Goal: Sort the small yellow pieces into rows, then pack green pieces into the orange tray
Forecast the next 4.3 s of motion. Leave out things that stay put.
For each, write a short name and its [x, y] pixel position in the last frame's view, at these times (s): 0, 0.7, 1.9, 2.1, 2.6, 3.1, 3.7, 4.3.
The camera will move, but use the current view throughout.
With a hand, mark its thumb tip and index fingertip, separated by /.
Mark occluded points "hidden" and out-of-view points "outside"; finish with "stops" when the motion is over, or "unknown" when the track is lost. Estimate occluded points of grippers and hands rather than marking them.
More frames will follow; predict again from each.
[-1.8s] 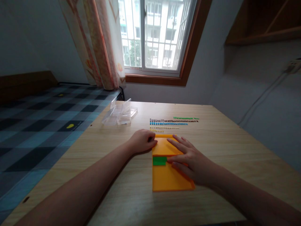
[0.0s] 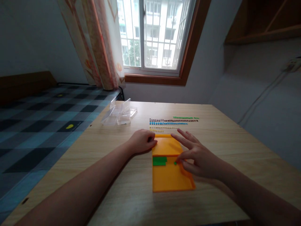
small green piece: [175, 163] [166, 164] hidden hidden hidden hidden hidden hidden
left hand: [155, 142]/[149, 144] [156, 142]/[149, 144] [154, 142]/[148, 144] [154, 140]/[147, 143] [154, 138]/[146, 141] [153, 136]/[145, 140] [153, 138]/[146, 141] [153, 138]/[146, 141]
right hand: [183, 161]/[177, 164] [175, 168]/[166, 167] [189, 132]/[184, 133] [192, 127]/[188, 124] [181, 120]/[178, 118] [174, 114]/[173, 113] [173, 118]/[172, 117] [173, 117]/[171, 117]

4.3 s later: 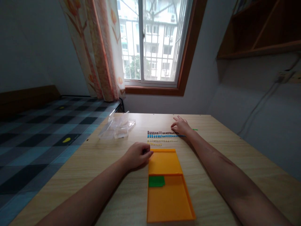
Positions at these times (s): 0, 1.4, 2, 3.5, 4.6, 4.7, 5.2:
small green piece: [172, 129] [170, 185] [168, 185] hidden hidden hidden hidden
right hand: [172, 129]/[171, 128] [174, 186]/[171, 187] [173, 185]/[169, 185] [180, 152]/[176, 153] [174, 128]/[173, 127] stops

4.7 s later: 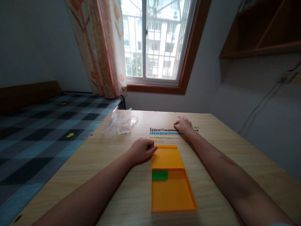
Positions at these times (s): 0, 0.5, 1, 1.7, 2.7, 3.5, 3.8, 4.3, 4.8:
small green piece: [174, 127] [174, 127] [177, 119] [173, 180] [169, 178] [169, 174] hidden hidden hidden
right hand: [175, 126]/[174, 125] [175, 126]/[174, 126] [177, 119]/[176, 119] [178, 181]/[174, 183] [177, 181]/[170, 181] [177, 176]/[170, 177] [183, 156]/[178, 157] [180, 124]/[180, 124] [176, 124]/[177, 124]

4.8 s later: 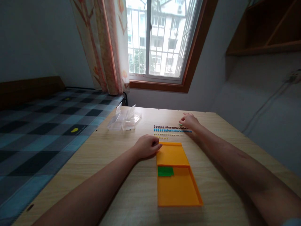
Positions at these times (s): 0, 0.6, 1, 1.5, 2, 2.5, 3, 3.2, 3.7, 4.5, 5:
small green piece: [180, 122] [178, 124] [176, 130] [177, 176] [177, 176] [176, 174] stops
right hand: [180, 122]/[180, 122] [179, 124]/[178, 123] [177, 131]/[177, 131] [179, 176]/[177, 178] [181, 177]/[177, 179] [179, 176]/[175, 179] [179, 173]/[175, 173] stops

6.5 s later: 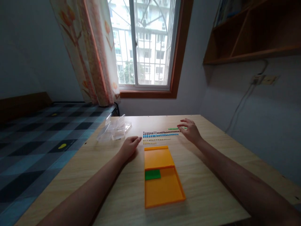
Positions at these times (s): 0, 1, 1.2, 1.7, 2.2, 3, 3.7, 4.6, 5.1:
small green piece: [169, 129] [168, 129] [167, 129] [164, 128] [165, 171] [163, 177] [161, 172] stops
left hand: [142, 139]/[136, 146] [142, 138]/[135, 145] [142, 138]/[136, 145] [143, 139]/[137, 146] [146, 143]/[139, 149] [147, 151]/[140, 157] [148, 155]/[142, 160] [146, 149]/[141, 156] [145, 146]/[139, 153]
right hand: [179, 127]/[177, 127] [169, 129]/[168, 129] [168, 129]/[167, 129] [165, 128]/[165, 128] [169, 172]/[166, 175] [172, 176]/[163, 180] [172, 174]/[162, 178] [177, 152]/[170, 153] [172, 124]/[171, 124]

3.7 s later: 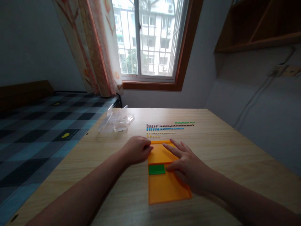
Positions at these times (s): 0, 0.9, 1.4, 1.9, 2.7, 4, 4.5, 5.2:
small green piece: [175, 123] [175, 123] [175, 123] [175, 122] [174, 121] [172, 167] [168, 171] [166, 169]
left hand: [151, 148]/[145, 153] [150, 142]/[143, 149] [148, 139]/[141, 146] [149, 142]/[143, 147] [150, 142]/[143, 148] [152, 147]/[144, 152] stops
right hand: [176, 169]/[166, 172] [183, 146]/[175, 147] [177, 117]/[176, 117] [175, 122]/[174, 122] [174, 122]/[173, 122] [175, 166]/[173, 170] [171, 170]/[169, 174] [169, 169]/[168, 173]

